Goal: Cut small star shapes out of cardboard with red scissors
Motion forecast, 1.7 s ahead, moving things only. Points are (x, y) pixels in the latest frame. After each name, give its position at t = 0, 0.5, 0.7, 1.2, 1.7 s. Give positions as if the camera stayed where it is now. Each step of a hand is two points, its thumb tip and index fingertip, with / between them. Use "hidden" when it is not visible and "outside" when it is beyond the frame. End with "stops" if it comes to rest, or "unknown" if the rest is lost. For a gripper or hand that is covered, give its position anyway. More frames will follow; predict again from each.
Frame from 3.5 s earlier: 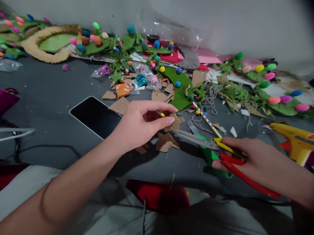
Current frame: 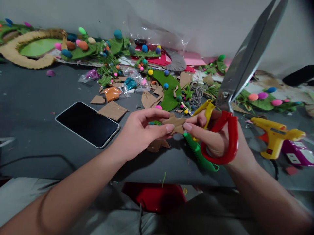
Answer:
red and yellow scissors: (225, 104) (197, 92) (185, 110) (185, 110) (183, 113)
small cardboard star: (175, 125) (150, 96) (143, 90) (146, 93) (146, 94)
left hand: (180, 129)/(172, 119) (153, 98)/(147, 91) (144, 92)/(137, 89) (146, 95)/(140, 90) (147, 96)/(141, 90)
right hand: (182, 127)/(202, 128) (179, 104)/(197, 106) (174, 119)/(193, 120) (173, 119)/(190, 122) (171, 121)/(188, 125)

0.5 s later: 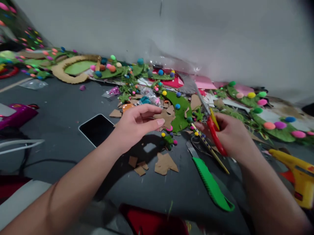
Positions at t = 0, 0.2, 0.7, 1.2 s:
red and yellow scissors: (210, 117) (197, 133) (197, 133) (194, 137)
small cardboard star: (165, 119) (160, 112) (162, 115) (162, 117)
left hand: (168, 121)/(163, 113) (161, 115)/(154, 111) (162, 117)/(156, 112) (163, 119)/(158, 112)
right hand: (191, 127)/(210, 131) (185, 141)/(205, 145) (184, 141)/(202, 146) (183, 143)/(199, 149)

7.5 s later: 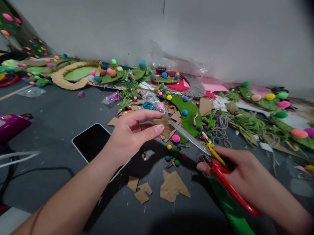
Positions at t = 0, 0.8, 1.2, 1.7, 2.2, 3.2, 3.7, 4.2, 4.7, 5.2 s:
red and yellow scissors: (208, 153) (218, 147) (217, 146) (214, 146) (220, 139) (227, 125) (224, 127) (215, 149) hidden hidden
small cardboard star: (163, 125) (165, 124) (166, 123) (166, 124) (163, 124) (153, 141) stops
larger rough cardboard star: (174, 186) (174, 186) (174, 186) (174, 186) (174, 186) (175, 184) (178, 166) (158, 114) (164, 123) (167, 127)
left hand: (166, 128)/(164, 117) (167, 128)/(165, 111) (169, 128)/(166, 116) (169, 132)/(166, 118) (167, 127)/(164, 114) (178, 199)/(159, 176) (178, 172)/(166, 166) (156, 113)/(156, 115) (161, 123)/(164, 120) (165, 130)/(169, 120)
right hand: (195, 164)/(208, 168) (204, 156)/(219, 162) (203, 153)/(219, 161) (201, 157)/(222, 165) (205, 148)/(223, 154) (224, 144)/(227, 138) (223, 147)/(223, 139) (207, 164)/(217, 160) unknown

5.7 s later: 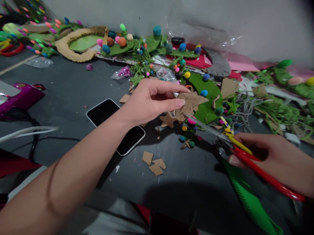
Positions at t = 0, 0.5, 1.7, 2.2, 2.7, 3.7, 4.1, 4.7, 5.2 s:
red and yellow scissors: hidden (230, 142) (226, 141) hidden hidden outside (263, 120) (238, 130) (234, 131)
larger rough cardboard star: (190, 103) (192, 102) (192, 102) (191, 103) (190, 102) (204, 102) (203, 90) (191, 77) (192, 78)
left hand: (189, 104)/(192, 96) (189, 102)/(193, 93) (190, 104)/(191, 98) (189, 105)/(191, 98) (185, 104)/(190, 95) (199, 114)/(194, 104) (199, 104)/(194, 92) (196, 96)/(188, 86) (195, 97)/(189, 86)

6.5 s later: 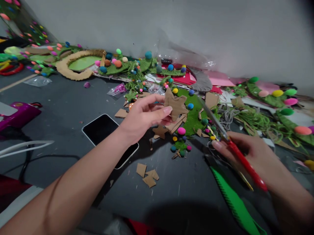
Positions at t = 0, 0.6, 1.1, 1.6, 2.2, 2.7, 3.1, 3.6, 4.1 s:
red and yellow scissors: (226, 137) (254, 127) (247, 127) (213, 139) (212, 139) (220, 141) (213, 143) (213, 141) (212, 144)
larger rough cardboard star: (175, 104) (197, 141) (185, 120) (174, 109) (173, 110) (174, 110) (174, 112) (174, 115) (174, 115)
left hand: (177, 112)/(173, 105) (195, 146)/(189, 139) (187, 126)/(183, 120) (179, 116)/(176, 109) (180, 118)/(174, 111) (182, 117)/(172, 110) (183, 118)/(169, 112) (181, 120)/(167, 114) (184, 122)/(168, 115)
right hand: (209, 145)/(228, 156) (204, 151)/(226, 148) (214, 136)/(230, 144) (199, 148)/(221, 156) (200, 147)/(217, 155) (203, 146)/(218, 156) (197, 147)/(216, 158) (200, 148)/(220, 156) (200, 149)/(216, 158)

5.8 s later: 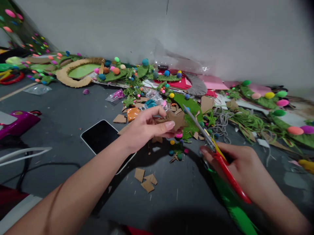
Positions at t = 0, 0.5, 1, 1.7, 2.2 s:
red and yellow scissors: (211, 146) (217, 141) (214, 145) (210, 149) (210, 150)
larger rough cardboard star: (174, 121) (170, 113) (166, 112) (170, 117) (171, 118)
left hand: (179, 125)/(164, 123) (174, 118)/(169, 111) (167, 117)/(167, 112) (170, 120)/(170, 110) (170, 121)/(170, 112)

